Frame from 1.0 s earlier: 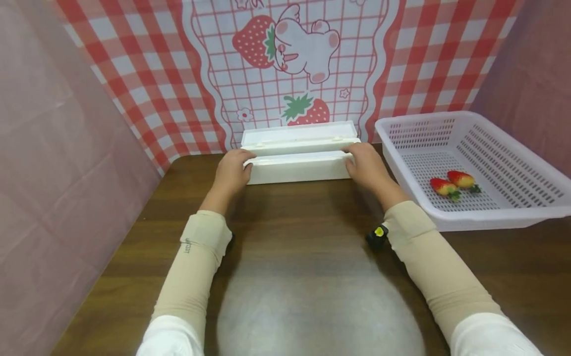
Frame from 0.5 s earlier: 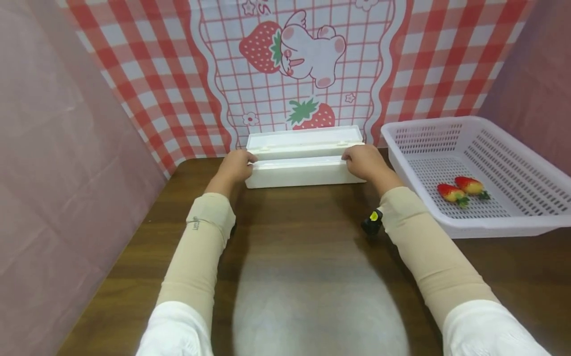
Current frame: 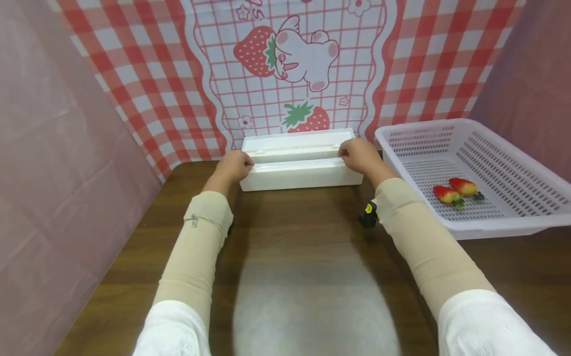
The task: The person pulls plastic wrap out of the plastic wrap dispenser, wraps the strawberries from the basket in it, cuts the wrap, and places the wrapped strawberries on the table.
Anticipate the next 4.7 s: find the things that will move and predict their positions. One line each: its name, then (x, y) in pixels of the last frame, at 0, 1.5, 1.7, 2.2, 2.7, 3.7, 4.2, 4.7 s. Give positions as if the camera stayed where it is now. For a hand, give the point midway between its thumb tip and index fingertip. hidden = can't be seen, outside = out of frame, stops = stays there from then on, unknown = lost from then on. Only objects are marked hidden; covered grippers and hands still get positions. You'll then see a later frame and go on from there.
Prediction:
clear plastic wrap sheet: (297, 161) (297, 156) (297, 156) (297, 151) (297, 149) (296, 142) (296, 138) (296, 133)
left hand: (258, 166) (249, 154) (249, 153) (246, 148) (243, 142) (240, 128) (237, 120) (234, 112)
right hand: (345, 156) (359, 143) (358, 143) (359, 138) (357, 131) (361, 116) (359, 106) (361, 97)

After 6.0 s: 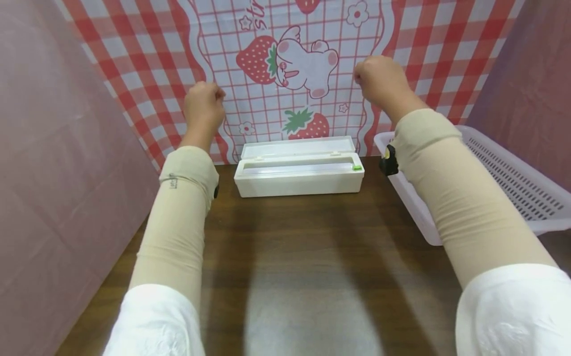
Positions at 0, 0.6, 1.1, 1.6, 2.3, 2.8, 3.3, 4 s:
clear plastic wrap sheet: (294, 127) (295, 120) (295, 114) (296, 110) (295, 103) (293, 110) (295, 144) (300, 225)
left hand: (227, 95) (224, 83) (220, 71) (215, 60) (207, 49) (197, 63) (195, 136) (220, 262)
right hand: (364, 79) (368, 66) (371, 53) (376, 41) (382, 28) (379, 42) (401, 122) (390, 273)

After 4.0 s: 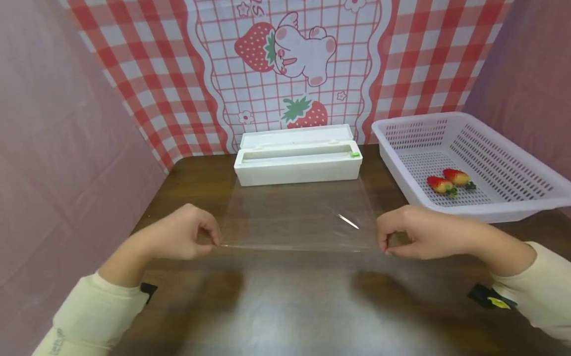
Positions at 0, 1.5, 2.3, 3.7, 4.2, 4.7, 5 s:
clear plastic wrap sheet: (299, 210) (305, 222) (307, 216) stops
red and yellow strawberry: (458, 178) (458, 178) (458, 178) (458, 178) (456, 174) (458, 168) (455, 163)
left hand: (222, 245) (245, 270) (288, 253) (308, 255) stops
right hand: (386, 253) (385, 276) (428, 203) unknown

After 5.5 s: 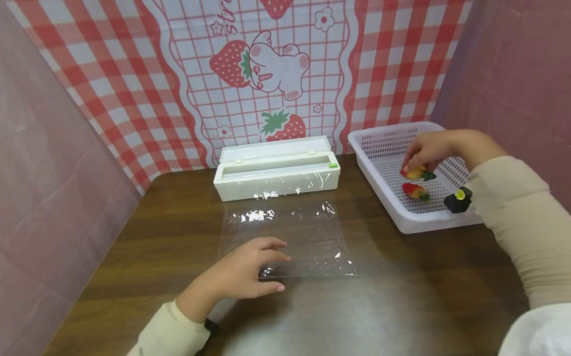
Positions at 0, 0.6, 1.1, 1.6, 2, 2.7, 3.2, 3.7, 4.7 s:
red and yellow strawberry: (416, 173) (386, 198) (333, 231) (285, 241) (277, 246) stops
left hand: (291, 272) (292, 273) (288, 270) (284, 265) (284, 266) (280, 265) (235, 283) (225, 280) (222, 248)
right hand: (407, 171) (377, 197) (329, 230) (292, 241) (281, 249) (286, 243) (345, 272) (356, 268) (351, 241)

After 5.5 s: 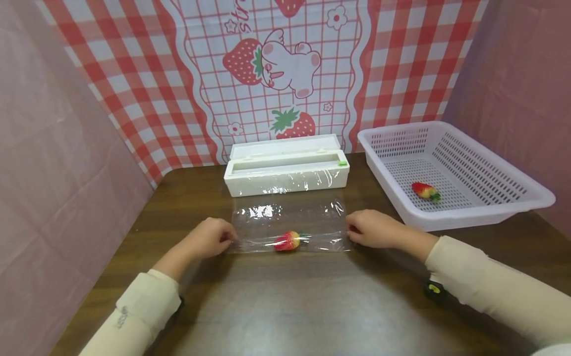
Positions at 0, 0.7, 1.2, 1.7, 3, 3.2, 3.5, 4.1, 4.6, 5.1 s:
clear plastic wrap sheet: (290, 220) (289, 220) (289, 219) (288, 218) (289, 211) (290, 211) (289, 212) (289, 202) (289, 197) (288, 197)
red and yellow strawberry: (288, 241) (289, 241) (288, 242) (289, 241) (291, 226) (290, 225) (290, 225) (290, 214) (291, 207) (290, 205)
left hand: (239, 239) (231, 245) (274, 247) (280, 247) (282, 221) (282, 217) (280, 228) (281, 212) (275, 206) (266, 205)
right hand: (356, 233) (357, 234) (318, 241) (312, 240) (311, 219) (311, 212) (312, 227) (311, 212) (311, 203) (319, 195)

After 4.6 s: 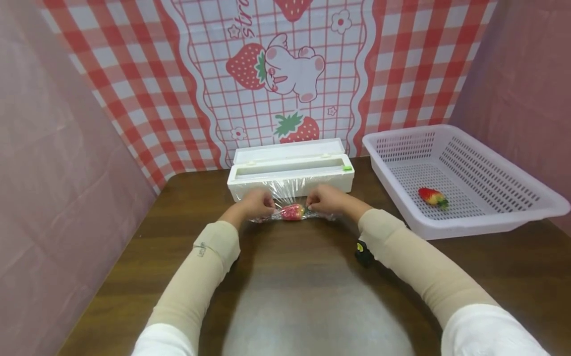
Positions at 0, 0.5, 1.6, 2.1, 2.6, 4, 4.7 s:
left hand: (278, 211) (269, 210) (252, 205) (274, 177) (331, 170) (347, 170) (330, 172)
right hand: (314, 208) (323, 200) (349, 193) (353, 169) (350, 171) stops

